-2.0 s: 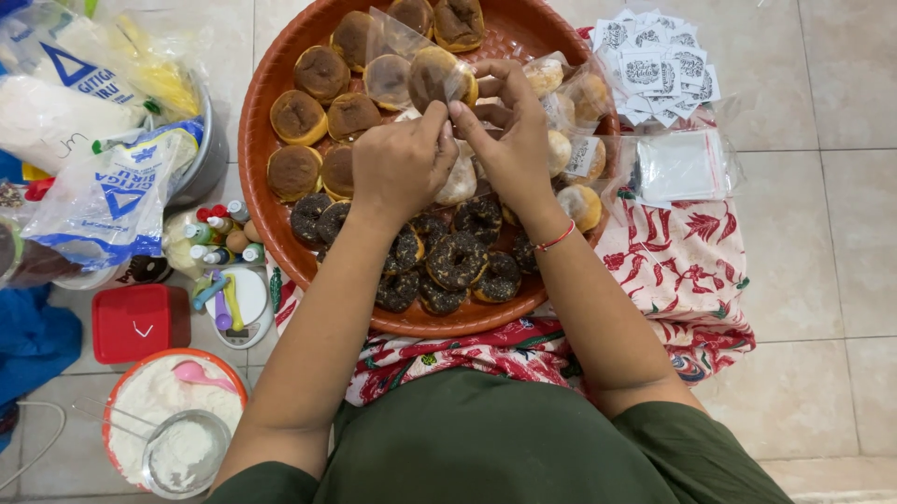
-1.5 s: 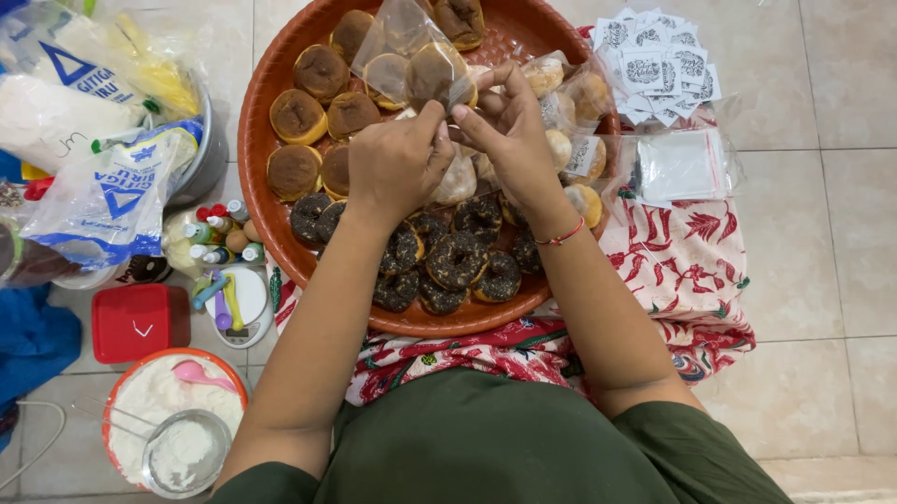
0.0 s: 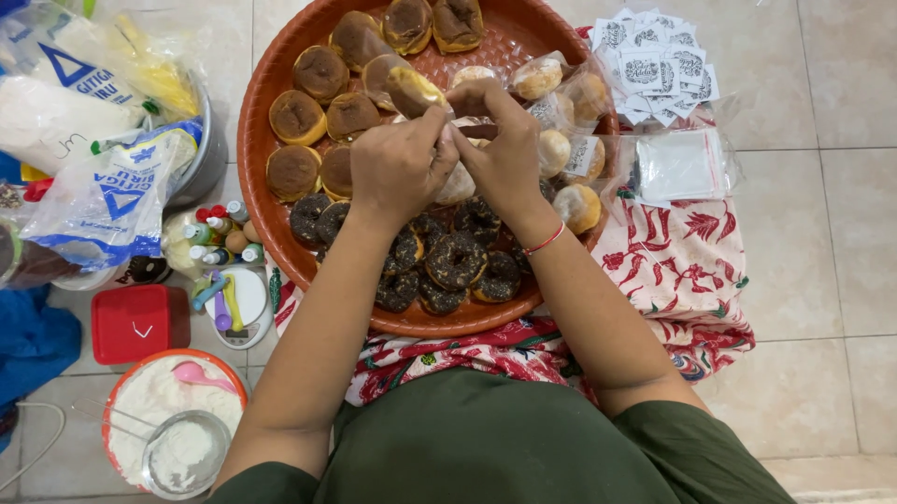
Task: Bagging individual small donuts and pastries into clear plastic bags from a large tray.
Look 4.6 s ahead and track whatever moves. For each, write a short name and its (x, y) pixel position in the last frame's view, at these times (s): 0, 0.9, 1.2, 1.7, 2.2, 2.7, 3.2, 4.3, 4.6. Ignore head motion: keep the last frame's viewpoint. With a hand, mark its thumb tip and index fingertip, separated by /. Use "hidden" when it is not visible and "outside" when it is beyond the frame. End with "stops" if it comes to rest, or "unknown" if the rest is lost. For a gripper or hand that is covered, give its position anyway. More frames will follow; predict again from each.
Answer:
chocolate-topped round donut: (416, 92) (446, 64) (441, 71) (417, 88) (416, 90) (418, 98) (443, 122) (445, 130) (450, 136)
small clear plastic bag: (409, 83) (433, 53) (435, 61) (415, 81) (413, 85) (419, 95) (450, 119) (452, 120) (457, 125)
left hand: (440, 128)/(440, 108) (439, 120)/(434, 115) (454, 134)/(449, 124) (448, 116)/(428, 127) (444, 128)/(445, 125) (454, 147)/(452, 148) (423, 124)/(417, 143) (442, 144)/(433, 156) (443, 149)/(437, 158)
right hand: (443, 128)/(449, 92) (471, 99)/(488, 64) (465, 103)/(476, 57) (445, 120)/(451, 84) (448, 125)/(469, 94) (444, 132)/(435, 74) (466, 123)/(454, 92) (491, 89)/(475, 106) (474, 110)/(476, 110)

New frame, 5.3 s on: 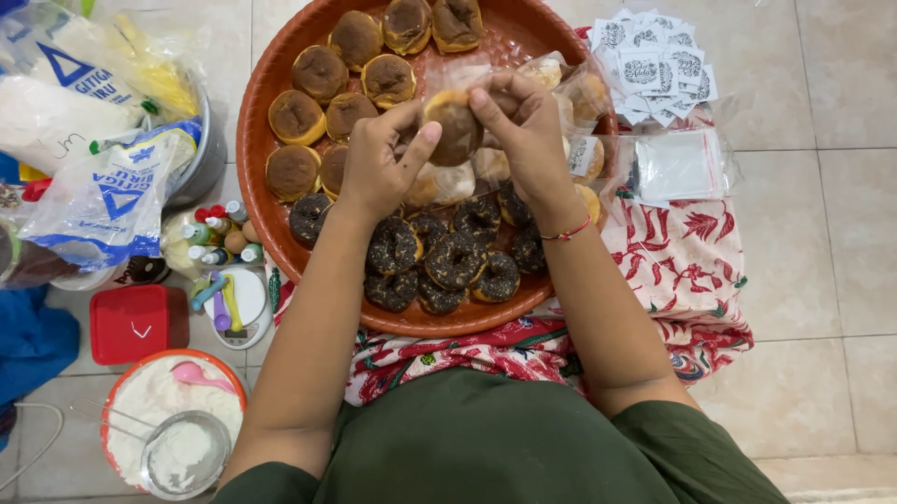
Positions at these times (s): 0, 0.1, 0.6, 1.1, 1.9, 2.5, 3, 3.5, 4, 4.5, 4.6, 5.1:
left hand: (437, 129)/(443, 123) (435, 127)/(441, 120) (417, 110)/(422, 125) (419, 105)/(420, 125) (397, 97)/(403, 115) (415, 101)/(419, 113) (417, 103)/(413, 94) (444, 117)/(431, 121) (427, 103)/(427, 117) (416, 98)/(417, 109) (427, 103)/(421, 114) (420, 100)/(421, 110)
right hand: (473, 98)/(471, 91) (469, 102)/(466, 95) (460, 112)/(471, 82) (465, 103)/(473, 91) (464, 101)/(458, 97) (468, 96)/(465, 86) (456, 104)/(454, 100) (468, 97)/(471, 97) (463, 100)/(472, 101) (452, 106)/(456, 104) (457, 104)/(463, 101) (458, 107)/(477, 106)

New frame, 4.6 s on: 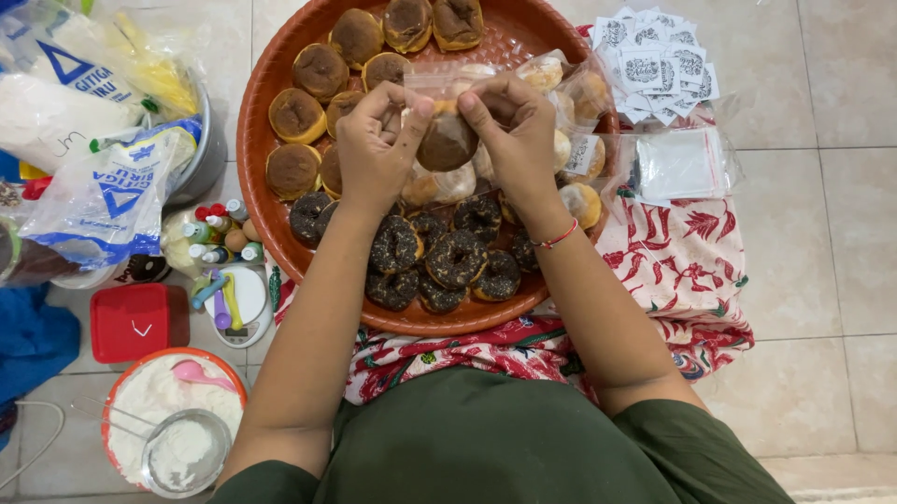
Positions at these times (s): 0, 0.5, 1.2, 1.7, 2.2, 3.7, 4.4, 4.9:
chocolate-topped round donut: (446, 136) (442, 136) (438, 133) (465, 119) (470, 121) (440, 120) stops
small clear plastic bag: (444, 119) (442, 119) (440, 114) (471, 97) (479, 98) (441, 106) (443, 110) (440, 114)
left hand: (428, 103)/(421, 114) (420, 100)/(421, 110) (416, 98)/(409, 103) (437, 120)/(429, 129) (446, 132)/(438, 132) (416, 103)/(412, 98) stops
right hand: (457, 103)/(463, 101) (458, 107)/(477, 106) (463, 101)/(470, 92) (491, 84)/(506, 78) (499, 80)/(509, 76) (448, 117)/(452, 92) (471, 98)/(463, 90) (477, 103)/(469, 101)

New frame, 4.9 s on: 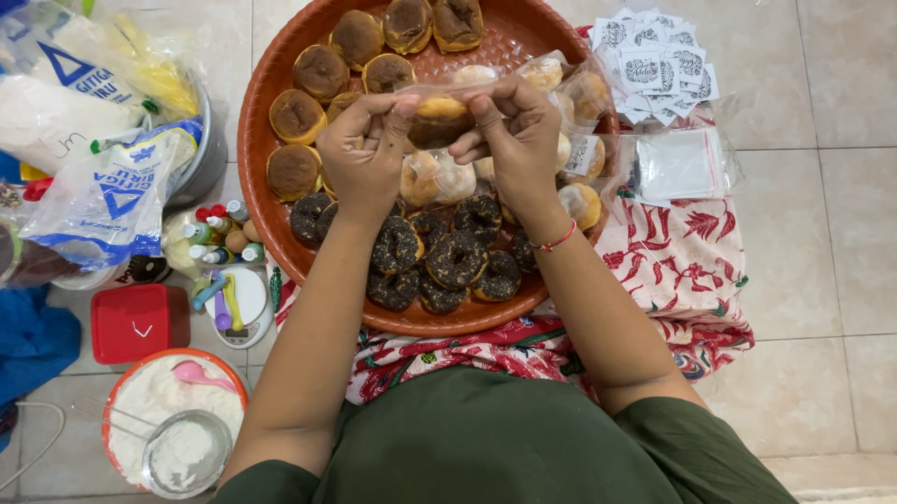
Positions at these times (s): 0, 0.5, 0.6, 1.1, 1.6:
chocolate-topped round donut: (439, 120) (442, 107) (442, 106) (442, 94) (439, 98)
small clear plastic bag: (440, 113) (443, 102) stops
left hand: (413, 106)/(411, 102) (416, 109)/(412, 110) (417, 107)/(414, 112) (421, 107)/(416, 117) (412, 105)/(409, 120)

